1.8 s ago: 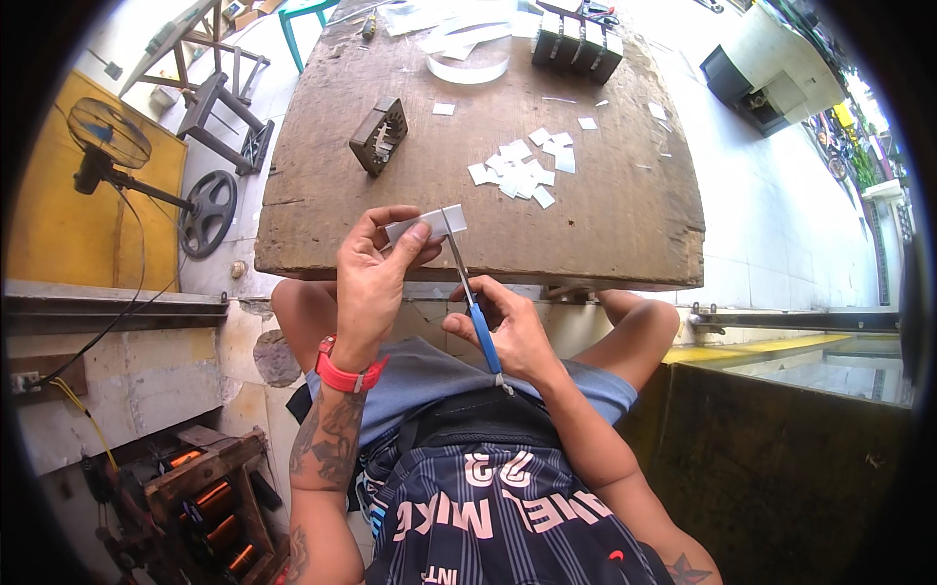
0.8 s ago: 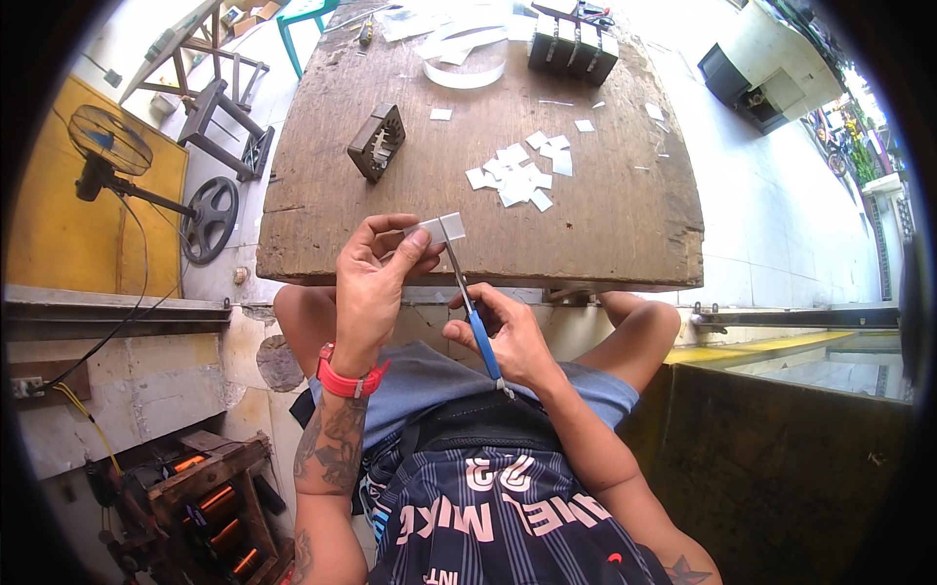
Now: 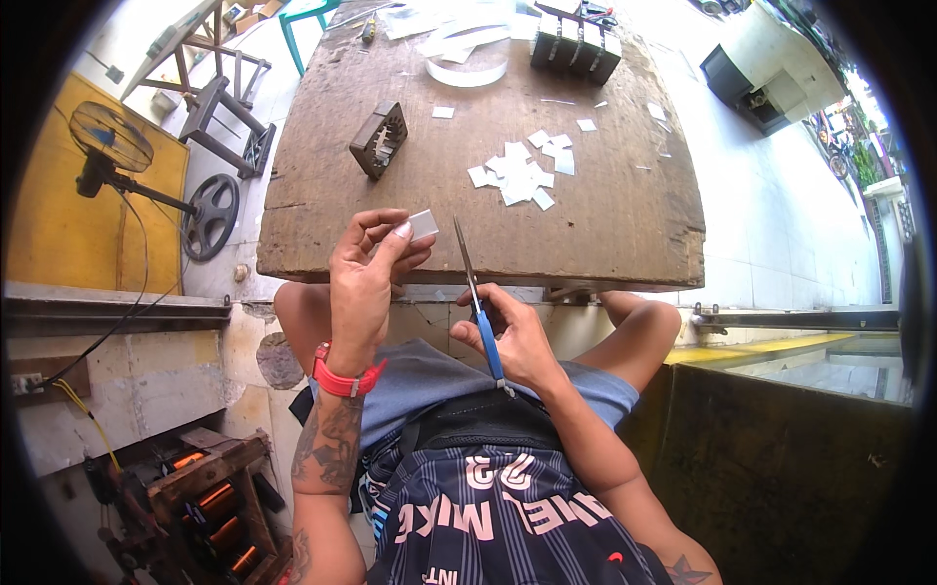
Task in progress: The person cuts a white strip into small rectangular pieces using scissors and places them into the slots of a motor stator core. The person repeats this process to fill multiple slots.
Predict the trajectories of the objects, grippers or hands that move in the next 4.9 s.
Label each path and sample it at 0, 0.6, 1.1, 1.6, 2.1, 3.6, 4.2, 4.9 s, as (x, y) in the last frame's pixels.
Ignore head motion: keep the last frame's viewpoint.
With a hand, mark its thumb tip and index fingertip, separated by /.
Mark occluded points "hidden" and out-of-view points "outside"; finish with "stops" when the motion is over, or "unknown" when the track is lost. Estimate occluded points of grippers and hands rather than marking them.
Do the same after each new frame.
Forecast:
blue-handled scissors: (477, 303) (467, 308) (480, 296) (478, 306) (468, 314) (653, 200) stops
square metal stator core: (378, 140) (378, 140) (378, 140) (378, 140) (378, 140) (378, 140) (406, 240) (421, 269)
white paper strip: (419, 225) (438, 234) (402, 232) (419, 227) (431, 239) (482, 266) (478, 257) (470, 263)
left hand: (407, 226)/(401, 214) (424, 235)/(411, 225) (408, 231)/(409, 212) (411, 230)/(407, 212) (424, 239)/(420, 226) (431, 245)/(409, 205) (351, 243)/(380, 193) (411, 309)/(397, 213)
right hand: (444, 330)/(463, 309) (435, 335)/(455, 310) (448, 319)/(464, 302) (448, 334)/(468, 306) (442, 342)/(458, 317) (491, 268)/(493, 254) (481, 276)/(489, 249) (473, 290)/(463, 267)

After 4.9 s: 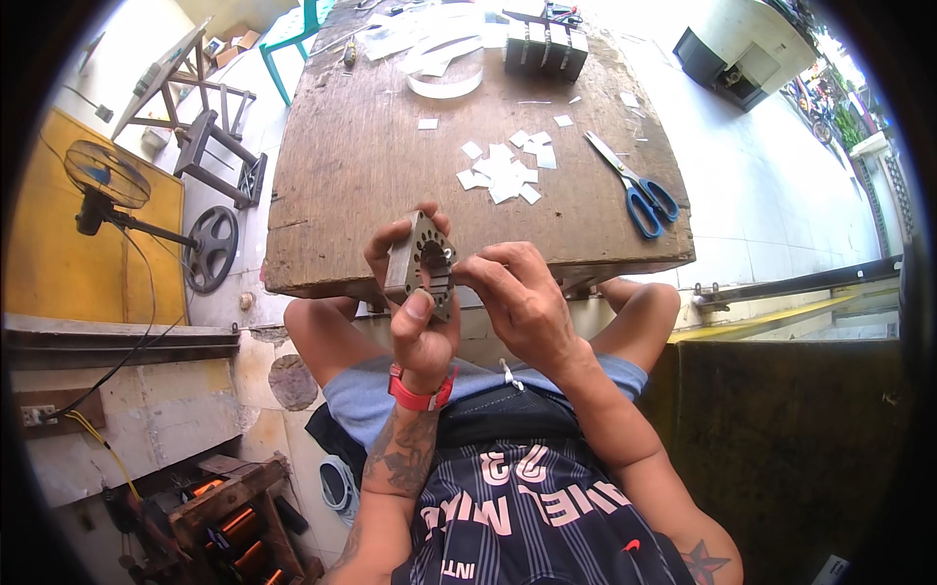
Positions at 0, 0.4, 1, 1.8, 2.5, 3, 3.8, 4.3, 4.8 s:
square metal stator core: (422, 266) (417, 269) (422, 272) (403, 270) (434, 260) (444, 273) (437, 269) (419, 259) (429, 266)
small white paper piece: hidden hidden hidden hidden hidden hidden hidden (498, 192) (478, 253)
left hand: (416, 302)/(395, 218) (412, 309)/(387, 222) (426, 314)/(394, 226) (317, 277)/(381, 211) (378, 261)/(399, 203) (417, 283)/(405, 212) (404, 275)/(401, 212) (351, 259)/(396, 209) (380, 262)/(396, 218)
right hand: (473, 285)/(461, 262) (469, 276)/(464, 246) (477, 288)/(457, 257) (518, 236)/(524, 218) (496, 273)/(497, 248) (491, 286)/(479, 261) (477, 279)/(476, 249) (509, 198)/(512, 183) (482, 270)/(484, 246)

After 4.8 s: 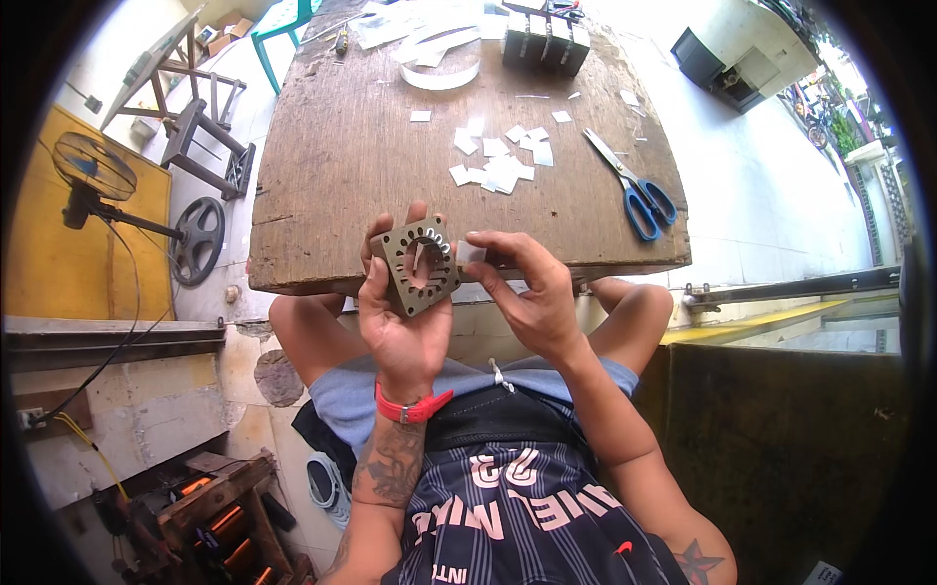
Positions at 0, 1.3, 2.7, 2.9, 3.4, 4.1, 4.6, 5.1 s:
square metal stator core: (419, 266) (414, 272) (385, 260) (388, 258) (385, 258) (413, 265) (415, 264) (396, 268)
small white paper piece: (470, 253) (445, 260) hidden hidden hidden hidden hidden hidden
small white paper piece: hidden hidden hidden hidden (446, 173) (458, 262) (449, 259) hidden
left hand: (368, 262)/(385, 215) (375, 269)/(387, 219) (315, 255)/(362, 208) (317, 253)/(363, 207) (312, 258)/(356, 209) (347, 253)/(397, 206) (353, 255)/(401, 206) (320, 264)/(373, 213)
right hand: (474, 270)/(477, 245) (453, 300)/(449, 260) (461, 179)/(465, 161) (459, 182)/(465, 166) (457, 173)/(468, 161) (461, 271)/(457, 243) (464, 276)/(450, 248) (476, 197)/(481, 182)

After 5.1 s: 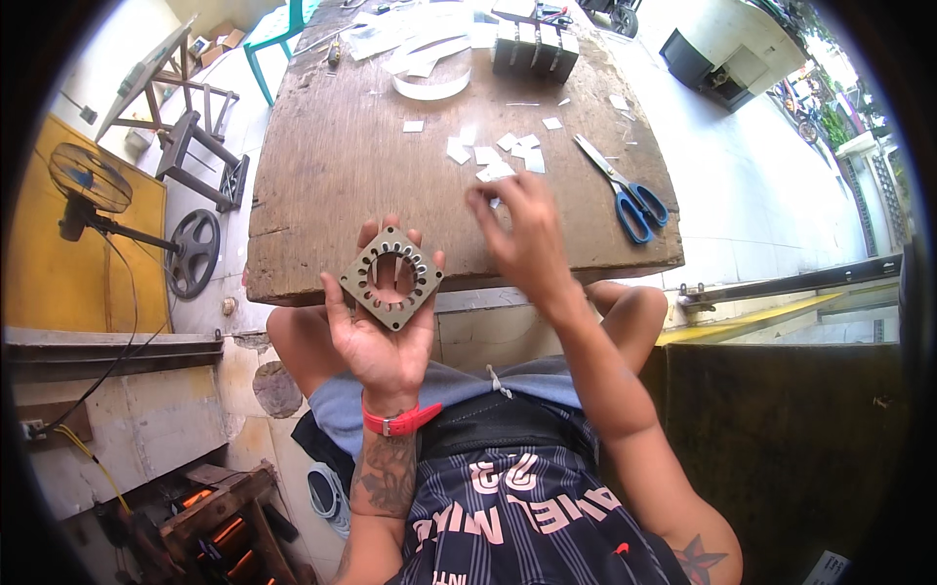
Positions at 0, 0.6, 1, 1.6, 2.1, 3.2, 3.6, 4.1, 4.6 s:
square metal stator core: (392, 278) (393, 271) (407, 274) (397, 270) (380, 270) (422, 274) (421, 272) (373, 272) (393, 270)
small white paper piece: hidden (462, 240) (440, 273) hidden hidden hidden hidden hidden hidden
small white paper piece: hidden hidden hidden hidden (470, 123) (452, 265) hidden hidden hidden
left hand: (318, 275)/(369, 223) (314, 276)/(365, 218) (334, 287)/(376, 218) (323, 287)/(364, 221) (314, 277)/(360, 224) (377, 294)/(382, 218) (378, 292)/(384, 220) (311, 281)/(346, 230) (369, 281)/(362, 222)
right hand: (470, 205)/(474, 190) (465, 248)/(462, 225) (455, 283)/(449, 259) (440, 289)/(439, 262) (476, 129)/(477, 124) (458, 286)/(454, 251) (451, 306)/(453, 267) (452, 143)/(456, 131) (442, 270)/(420, 252)

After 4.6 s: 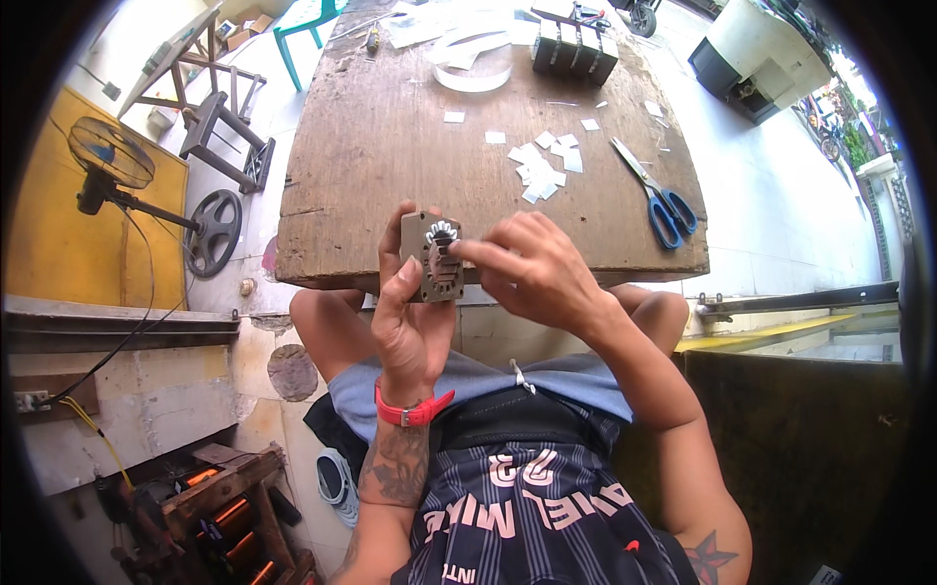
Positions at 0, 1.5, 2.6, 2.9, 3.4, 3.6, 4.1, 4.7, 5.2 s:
square metal stator core: (432, 257) (449, 274) (454, 278) (458, 274) (440, 270) (417, 264) (415, 273) (451, 275) (459, 280)
small white paper piece: (495, 137) (495, 137) (495, 137) (495, 137) (495, 137) (495, 137) (487, 187) (506, 271) (497, 274)
left hand: (408, 266)/(402, 207) (439, 303)/(412, 219) (442, 307)/(420, 225) (442, 301)/(421, 220) (400, 272)/(413, 214) (357, 261)/(402, 214) (355, 265)/(395, 223) (397, 272)/(423, 226) (419, 281)/(437, 232)
right hand: (479, 261)/(459, 242) (491, 277)/(493, 252) (495, 285)/(492, 259) (499, 291)/(500, 258) (490, 295)/(484, 267) (506, 181)/(509, 171) (495, 195)/(496, 175) (498, 289)/(500, 264) (501, 298)/(493, 273)

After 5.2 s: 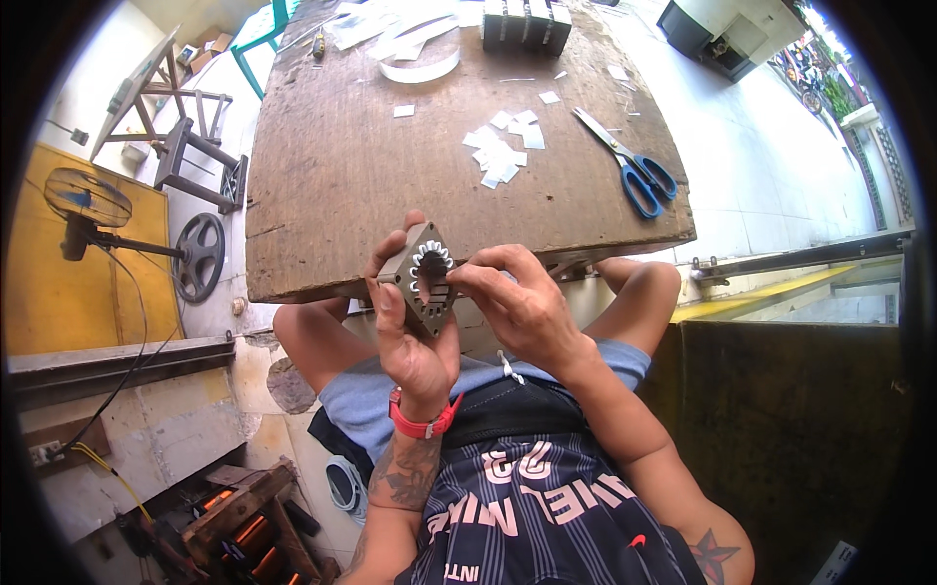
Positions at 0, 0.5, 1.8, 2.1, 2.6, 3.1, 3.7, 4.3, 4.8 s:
square metal stator core: (419, 281) (410, 281) (396, 267) (416, 261) (425, 272) (425, 273) (407, 264) (411, 259) (428, 270)
small white paper piece: (404, 111) (404, 111) (457, 221) (480, 244) (477, 265) hidden hidden hidden hidden
small white paper piece: hidden hidden hidden hidden hidden hidden (500, 173) (497, 255) (476, 262)
left hand: (375, 289)/(392, 234) (362, 288)/(380, 236) (322, 274)/(372, 219) (341, 270)/(387, 211) (364, 290)/(391, 219) (372, 294)/(392, 220) (333, 278)/(374, 220) (360, 280)/(374, 213) (401, 301)/(387, 219)
right hand: (470, 292)/(456, 268) (459, 288)/(454, 261) (468, 234)/(465, 213) (483, 247)/(480, 222) (473, 283)/(476, 252) (478, 288)/(461, 262) (497, 190)/(502, 171) (499, 261)/(501, 244) (475, 274)/(477, 252)

